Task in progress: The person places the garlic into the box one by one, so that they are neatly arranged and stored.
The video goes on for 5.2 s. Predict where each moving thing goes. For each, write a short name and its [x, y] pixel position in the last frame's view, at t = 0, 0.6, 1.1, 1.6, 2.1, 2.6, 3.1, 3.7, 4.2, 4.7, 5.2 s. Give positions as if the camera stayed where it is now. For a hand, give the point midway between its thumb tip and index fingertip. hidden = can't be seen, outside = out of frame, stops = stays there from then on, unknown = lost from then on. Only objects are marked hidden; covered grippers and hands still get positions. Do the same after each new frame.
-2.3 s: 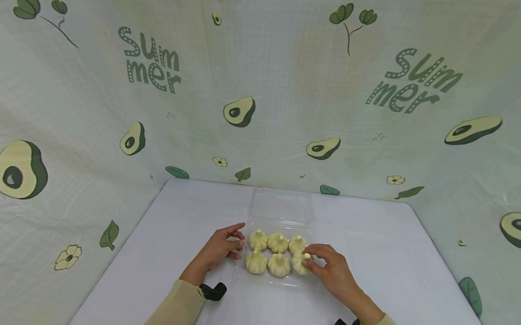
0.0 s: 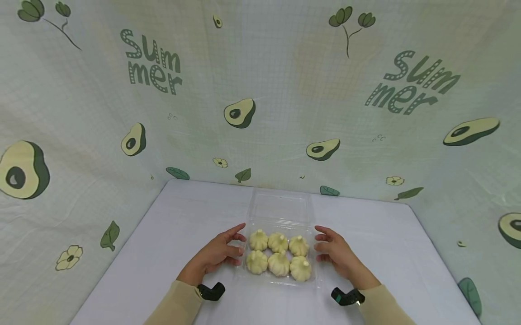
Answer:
left hand: [245, 241] [245, 241] [244, 241] [244, 242] [244, 242] [242, 237] [238, 228] [243, 238] [242, 236] stops
right hand: [318, 240] [316, 236] [317, 236] [317, 239] [317, 240] [317, 241] [318, 242] [321, 241] [323, 256] [320, 275] [315, 282]

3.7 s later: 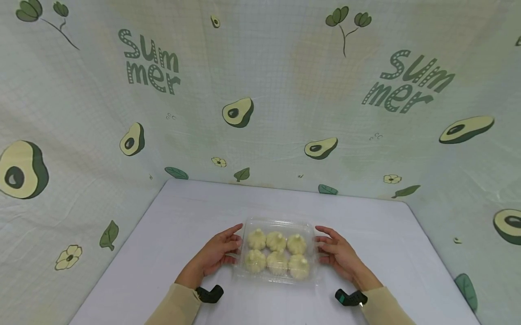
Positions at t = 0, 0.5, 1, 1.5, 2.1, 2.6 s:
left hand: [242, 236] [241, 235] [240, 233] [239, 233] [236, 248] [236, 270]
right hand: [319, 239] [321, 254] [319, 272] [313, 279] [312, 280] [310, 281]

